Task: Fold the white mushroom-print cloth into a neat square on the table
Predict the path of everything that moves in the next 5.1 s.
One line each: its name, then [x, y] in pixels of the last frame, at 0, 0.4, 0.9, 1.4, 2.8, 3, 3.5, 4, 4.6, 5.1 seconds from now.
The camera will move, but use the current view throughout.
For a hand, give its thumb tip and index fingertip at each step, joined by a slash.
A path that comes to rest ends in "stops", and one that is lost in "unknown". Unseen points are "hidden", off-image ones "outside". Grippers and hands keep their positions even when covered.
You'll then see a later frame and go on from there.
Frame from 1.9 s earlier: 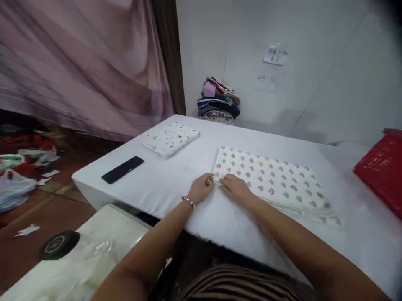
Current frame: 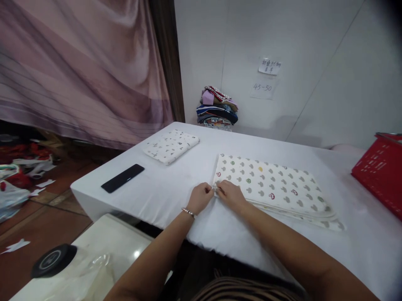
white mushroom-print cloth: [270, 187] [269, 182] [262, 179] [261, 180] [260, 181] [261, 180] [260, 176] [260, 176] [260, 176] [263, 179]
left hand: [212, 190]/[211, 193] [216, 185]/[210, 188] [217, 185]/[211, 184] [217, 186]/[211, 184] [223, 152]/[218, 156] [227, 151]/[220, 149] [247, 169]/[243, 161] [247, 170]/[244, 161] [246, 170]/[244, 161] [243, 192]/[242, 181]
right hand: [218, 189]/[218, 192] [216, 192]/[216, 194] [243, 198]/[240, 197] [330, 204]/[322, 202] [307, 189]/[305, 183] [301, 183]/[299, 176] [254, 168]/[251, 161] [270, 172]/[268, 165] [283, 171]/[284, 165] [324, 201]/[330, 194]

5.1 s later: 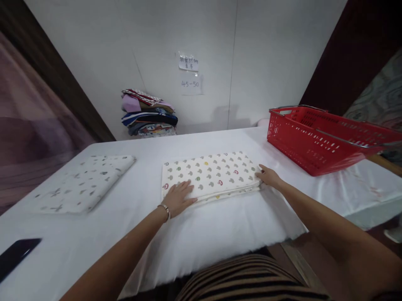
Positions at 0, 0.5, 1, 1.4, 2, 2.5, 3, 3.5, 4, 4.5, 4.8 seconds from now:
white mushroom-print cloth: [211, 176] [215, 180] [215, 182] [215, 182] [215, 181] [213, 179] [214, 180] [218, 179] stops
left hand: [195, 199]/[194, 186] [186, 211]/[188, 199] [194, 201]/[196, 201] [192, 198]/[193, 201] [195, 208]/[195, 206] [193, 207]/[194, 205] [189, 214]/[194, 209] [178, 213]/[180, 213] [168, 201]/[166, 210] [168, 218]/[168, 219] [169, 216]/[168, 218]
right hand: [256, 173]/[259, 165] [261, 175]/[264, 170] [236, 186]/[233, 186] [221, 191]/[221, 195] [225, 198]/[221, 198] [263, 183]/[259, 184] [251, 187]/[246, 182] [193, 217]/[186, 202] [195, 217]/[187, 204] unknown

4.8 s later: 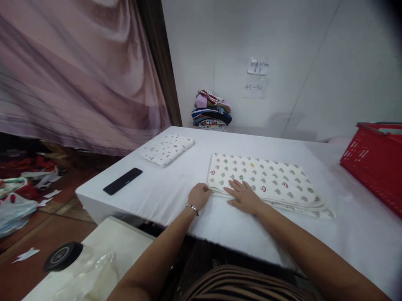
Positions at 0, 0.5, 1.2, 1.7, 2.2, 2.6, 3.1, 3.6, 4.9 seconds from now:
left hand: [209, 190]/[208, 192] [204, 189]/[205, 188] [218, 188]/[216, 188] [219, 187]/[218, 187] [250, 192]/[250, 194] [250, 192]/[249, 195] [250, 196]/[250, 196] [249, 194]/[250, 196] [229, 193]/[230, 195]
right hand: [229, 202]/[225, 188] [228, 202]/[224, 189] [276, 205]/[272, 191] [309, 207]/[301, 198] [281, 197]/[277, 197] [286, 199]/[281, 202] [294, 204]/[285, 199] [314, 199]/[305, 196] [258, 200]/[255, 186]

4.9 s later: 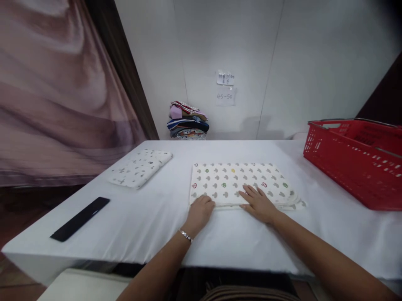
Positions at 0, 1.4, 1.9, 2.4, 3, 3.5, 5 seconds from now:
left hand: [214, 205]/[215, 208] [196, 206]/[197, 209] [199, 203]/[199, 206] [199, 207]/[199, 207] [196, 206]/[196, 209] [214, 198]/[215, 187] [214, 185]/[212, 178]
right hand: [243, 206]/[239, 192] [240, 205]/[236, 195] [214, 201]/[215, 204] [214, 206]/[213, 207] [214, 206]/[213, 209] [225, 207]/[219, 208] [253, 171]/[255, 164]

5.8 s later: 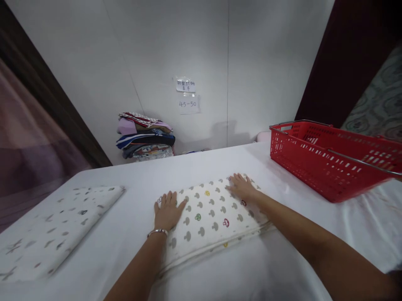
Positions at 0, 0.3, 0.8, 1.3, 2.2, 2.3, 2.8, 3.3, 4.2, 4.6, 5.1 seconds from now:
left hand: [184, 201]/[175, 192] [184, 202]/[175, 193] [197, 210]/[190, 197] [205, 224]/[199, 207] [220, 249]/[221, 239] [219, 248]/[221, 238] [217, 249]/[221, 238] [217, 249]/[221, 239] [219, 247]/[220, 240] [231, 237]/[232, 237] [233, 234]/[232, 236]
right hand: [226, 187]/[228, 177] [208, 195]/[208, 184] [209, 195]/[209, 184] [254, 203]/[253, 191] [274, 202]/[278, 208] [272, 204]/[278, 211] [279, 209]/[282, 214] [274, 209]/[279, 213] [277, 209]/[277, 200] [263, 225]/[260, 226] [264, 222]/[262, 225]

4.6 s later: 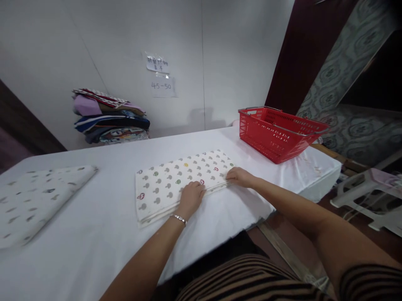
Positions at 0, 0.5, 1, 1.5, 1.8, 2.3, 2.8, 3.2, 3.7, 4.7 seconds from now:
left hand: [204, 190]/[205, 191] [205, 189]/[205, 192] [204, 193]/[206, 194] [189, 200]/[189, 201] [188, 199]/[189, 198] [185, 199]/[186, 201] [175, 207]/[175, 208] [164, 210]/[164, 211] [159, 216]/[161, 218] [144, 223]/[147, 224]
right hand: [228, 181]/[226, 182] [229, 179]/[228, 182] [225, 184]/[221, 185] [217, 189]/[213, 190] [203, 193]/[201, 195] [202, 194]/[199, 197] [192, 200]/[189, 202] [184, 200]/[186, 205] [183, 205]/[180, 206] [172, 211]/[170, 213]

